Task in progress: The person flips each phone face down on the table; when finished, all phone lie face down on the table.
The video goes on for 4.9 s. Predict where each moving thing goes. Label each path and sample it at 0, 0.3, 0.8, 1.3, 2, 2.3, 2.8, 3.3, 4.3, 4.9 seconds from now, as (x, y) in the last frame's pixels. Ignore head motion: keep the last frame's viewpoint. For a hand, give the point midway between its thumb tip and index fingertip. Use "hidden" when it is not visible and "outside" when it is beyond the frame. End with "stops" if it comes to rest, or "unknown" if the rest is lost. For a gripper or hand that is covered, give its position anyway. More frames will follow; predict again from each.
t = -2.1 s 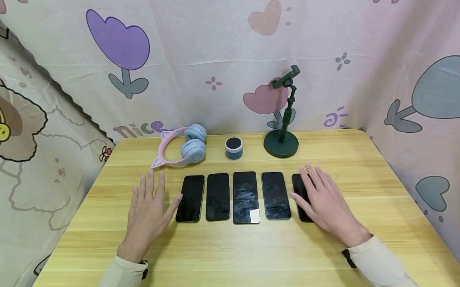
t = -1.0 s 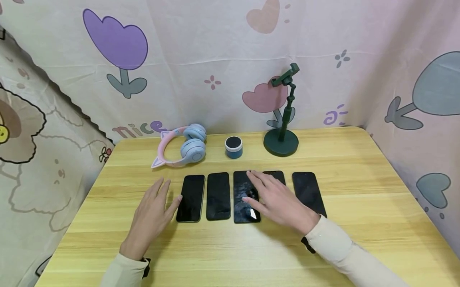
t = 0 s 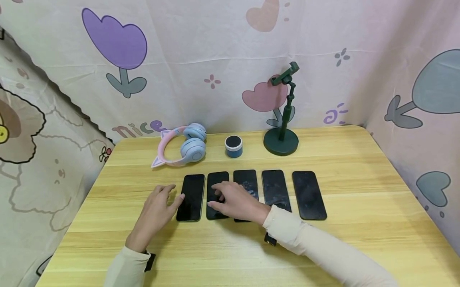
right hand: (205, 197) (199, 201) (197, 196) (194, 198) (193, 199) (193, 201) (193, 200) (192, 201) (186, 194) (184, 190)

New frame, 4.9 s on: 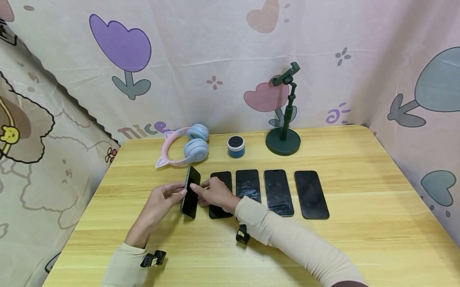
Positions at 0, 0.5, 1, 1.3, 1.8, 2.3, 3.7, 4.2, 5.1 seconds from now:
left hand: (180, 188) (183, 188) (186, 190) (187, 190) (188, 194) (184, 196) (181, 198) (180, 196) (192, 192)
right hand: (187, 189) (185, 189) (184, 188) (185, 188) (188, 189) (190, 195) (196, 206) (195, 201) (217, 188)

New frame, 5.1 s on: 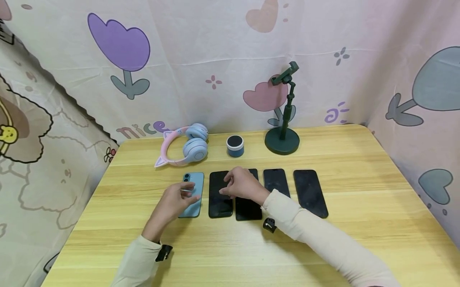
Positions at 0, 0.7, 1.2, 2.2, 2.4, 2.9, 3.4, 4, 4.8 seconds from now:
black phone: (221, 195) (221, 195) (220, 194) (220, 193) (219, 193) (219, 191) (217, 191) (214, 190) (213, 189)
left hand: (192, 192) (202, 194) (205, 197) (207, 194) (206, 192) (204, 190) (202, 187) stops
right hand: (217, 187) (225, 188) (227, 193) (223, 194) (223, 194) (220, 195) (217, 196) (212, 193) (208, 186)

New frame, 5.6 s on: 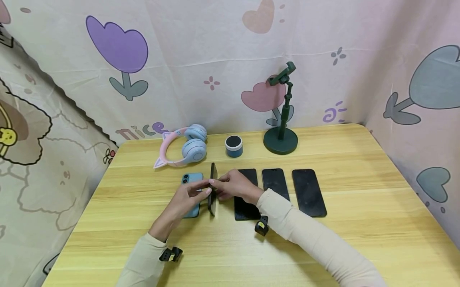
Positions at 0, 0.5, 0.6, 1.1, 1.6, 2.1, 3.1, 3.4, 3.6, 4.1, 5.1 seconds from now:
left hand: (205, 186) (209, 187) (210, 188) (213, 191) (215, 193) (214, 197) (213, 199) (213, 199) (213, 196) (219, 191) (229, 199)
right hand: (205, 185) (208, 184) (209, 184) (213, 184) (216, 185) (218, 192) (218, 196) (218, 191) (220, 189) (233, 185) (253, 188)

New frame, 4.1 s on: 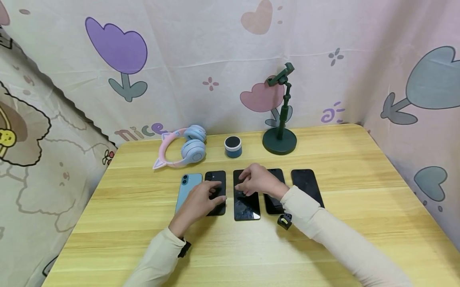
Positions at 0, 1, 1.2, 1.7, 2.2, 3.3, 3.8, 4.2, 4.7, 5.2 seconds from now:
large black phone: (247, 195) (247, 195) (247, 195) (246, 194) (244, 193) (241, 191) (239, 190) stops
left hand: (219, 192) (229, 199) (230, 200) (233, 200) (231, 199) (230, 188) (227, 186) (227, 185) (228, 184) (230, 183)
right hand: (233, 185) (252, 189) (252, 189) (250, 190) (249, 193) (241, 188) (238, 184) (235, 185) (234, 183) (232, 182)

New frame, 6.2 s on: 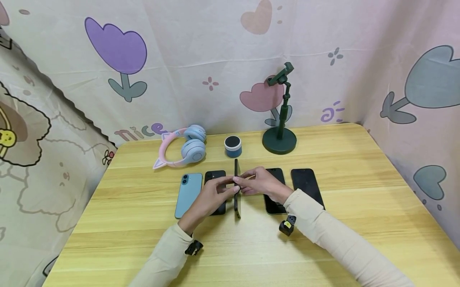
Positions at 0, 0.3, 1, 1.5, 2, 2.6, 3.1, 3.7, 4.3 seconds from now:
left hand: (233, 184) (235, 184) (239, 187) (242, 191) (245, 200) (243, 204) (243, 206) (244, 207) (246, 194)
right hand: (231, 180) (231, 181) (235, 182) (240, 182) (244, 183) (245, 185) (245, 190) (246, 189) (256, 184)

